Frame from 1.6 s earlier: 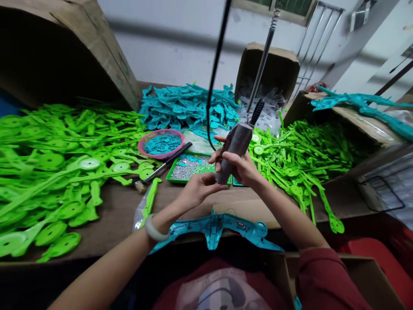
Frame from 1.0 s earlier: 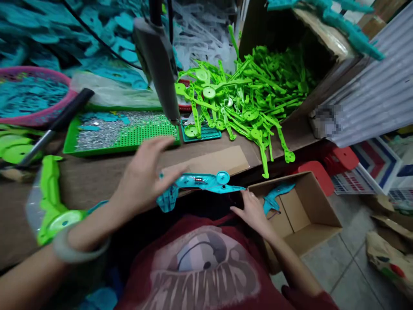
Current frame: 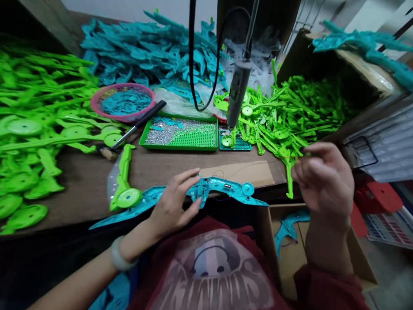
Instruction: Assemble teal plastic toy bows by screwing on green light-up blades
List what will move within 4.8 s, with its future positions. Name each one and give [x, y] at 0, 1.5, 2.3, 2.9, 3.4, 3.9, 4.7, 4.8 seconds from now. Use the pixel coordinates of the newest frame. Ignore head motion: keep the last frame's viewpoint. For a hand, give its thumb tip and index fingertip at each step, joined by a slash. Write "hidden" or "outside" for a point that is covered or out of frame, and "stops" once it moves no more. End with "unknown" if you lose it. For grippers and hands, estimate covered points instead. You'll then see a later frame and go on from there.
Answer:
teal plastic bow body: [199, 189] [200, 183] [210, 184] [194, 182] stops
green blade arm with disc: hidden hidden hidden [236, 184] [196, 178] [183, 167] [195, 205] [195, 204]
left hand: [199, 196]/[204, 179] [232, 141]/[231, 149] [279, 123]/[278, 127] [257, 153]/[242, 175] [208, 202]/[209, 195] [195, 184]/[199, 188] [212, 205]/[200, 225] [212, 204]/[199, 226]
right hand: [303, 164]/[302, 155] [232, 181]/[224, 183] [256, 191]/[247, 190] [271, 149]/[266, 151] [209, 192]/[211, 196] [202, 185]/[203, 186] [204, 192]/[207, 195] [204, 192]/[207, 195]

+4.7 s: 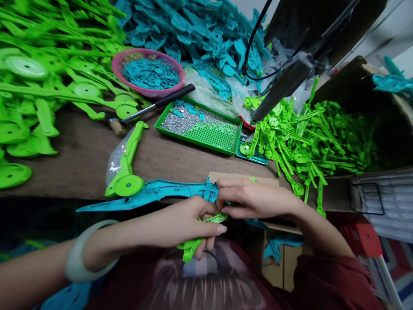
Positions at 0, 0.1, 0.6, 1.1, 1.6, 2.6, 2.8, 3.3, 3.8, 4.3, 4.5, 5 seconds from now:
green blade arm with disc: [210, 224] [210, 224] [213, 217] [216, 227] [215, 231] [228, 176] [227, 185] [235, 199] [236, 193] [224, 202] [220, 204] [219, 209]
left hand: [229, 231]/[211, 251] [229, 229]/[209, 252] [230, 226]/[225, 231] [225, 250]/[223, 242] [235, 238]/[216, 252] [222, 193]/[222, 195] [230, 206]/[225, 214] [233, 207]/[241, 201] [239, 202]/[239, 209] [242, 191]/[232, 208] [239, 190]/[227, 211] [238, 202]/[224, 218]
right hand: [222, 212]/[223, 215] [223, 212]/[224, 216] [222, 209]/[224, 210] [228, 220]/[229, 223] [225, 223]/[227, 224] [249, 204]/[245, 190] [248, 205]/[244, 204] [254, 186]/[250, 192] [251, 182]/[249, 189] [245, 183]/[240, 182] [246, 187]/[235, 184] [241, 193]/[233, 190]

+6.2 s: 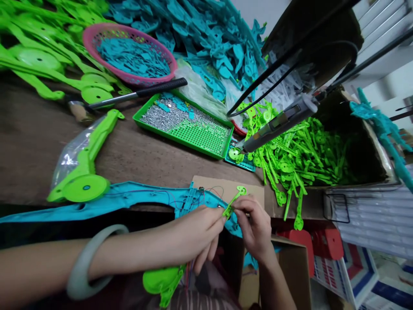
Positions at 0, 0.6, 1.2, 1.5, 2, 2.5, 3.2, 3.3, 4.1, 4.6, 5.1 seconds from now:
teal plastic bow body: [187, 201] [187, 201] [187, 201] [187, 201] [187, 201] [187, 201] [180, 191] [182, 186] [192, 177] [195, 175] [192, 173]
green blade arm with disc: [208, 237] [205, 237] [206, 235] [208, 233] [239, 219] [307, 214] [248, 210] [250, 209] [249, 199] [249, 197] [250, 195]
left hand: [234, 226]/[211, 256] [232, 223]/[210, 255] [229, 227]/[211, 249] [225, 230]/[213, 252] [242, 225]/[233, 238] [255, 221]/[247, 220] [216, 219]/[224, 214] [216, 209]/[223, 207] [229, 205]/[221, 206] [234, 201]/[227, 205] [230, 192]/[221, 198]
right hand: [237, 212]/[233, 213] [234, 212]/[230, 212] [230, 212]/[225, 213] [232, 217]/[225, 214] [249, 217]/[242, 211] [329, 223]/[325, 222] [266, 197]/[264, 201] [267, 195]/[265, 199] [263, 192]/[268, 192] [243, 201]/[237, 202] [242, 202]/[239, 204]

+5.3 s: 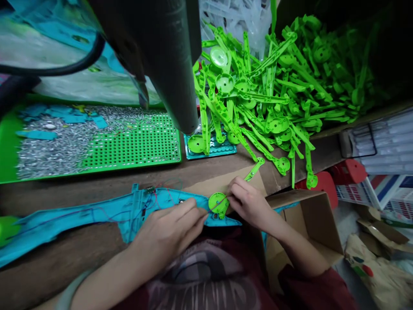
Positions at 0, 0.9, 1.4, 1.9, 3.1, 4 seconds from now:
teal plastic bow body: [132, 212] [132, 213] [132, 215] [131, 214] [133, 205] [132, 222]
left hand: [203, 215]/[203, 219] [198, 210]/[197, 213] [207, 232]/[210, 234] [200, 208]/[197, 210] [198, 204]/[195, 210] [196, 203]/[189, 212]
right hand: [230, 196]/[229, 202] [232, 197]/[233, 198] [235, 203]/[234, 203] [231, 201]/[231, 203] [215, 212]/[210, 207] [208, 216]/[201, 209]

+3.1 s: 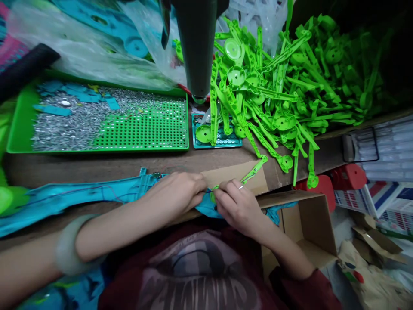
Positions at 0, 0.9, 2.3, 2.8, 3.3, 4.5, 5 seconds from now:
teal plastic bow body: [139, 188] [138, 202] [129, 187] [135, 193] [137, 190] [137, 198] [138, 196]
left hand: [201, 192]/[197, 198] [200, 190]/[193, 198] [198, 202]/[195, 194] [175, 203]/[193, 196] [208, 210]/[203, 191] [226, 216]/[223, 195] [225, 217]/[224, 195]
right hand: [217, 201]/[213, 196] [210, 204]/[203, 197] [209, 208]/[209, 197] outside/[279, 2] unknown

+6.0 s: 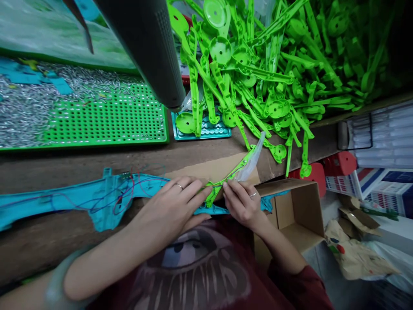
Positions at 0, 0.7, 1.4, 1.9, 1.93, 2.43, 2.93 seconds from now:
teal plastic bow body: [106, 199] [104, 201] [106, 192] [116, 188] [117, 188] [109, 192] [110, 190]
translucent plastic blade: [250, 164] [250, 163] [249, 154] [240, 183] [240, 182] [232, 184] [232, 180]
left hand: [214, 213]/[211, 192] [214, 216]/[212, 189] [213, 214]/[210, 190] [206, 215]/[211, 189] [206, 215]/[211, 190] [208, 214]/[211, 189] [202, 210]/[209, 189]
right hand: [226, 197]/[220, 185] [226, 197]/[218, 191] [242, 166]/[253, 149] [233, 187]/[233, 184] [232, 186]/[232, 183] [234, 179]/[241, 163] [238, 134]/[239, 129]

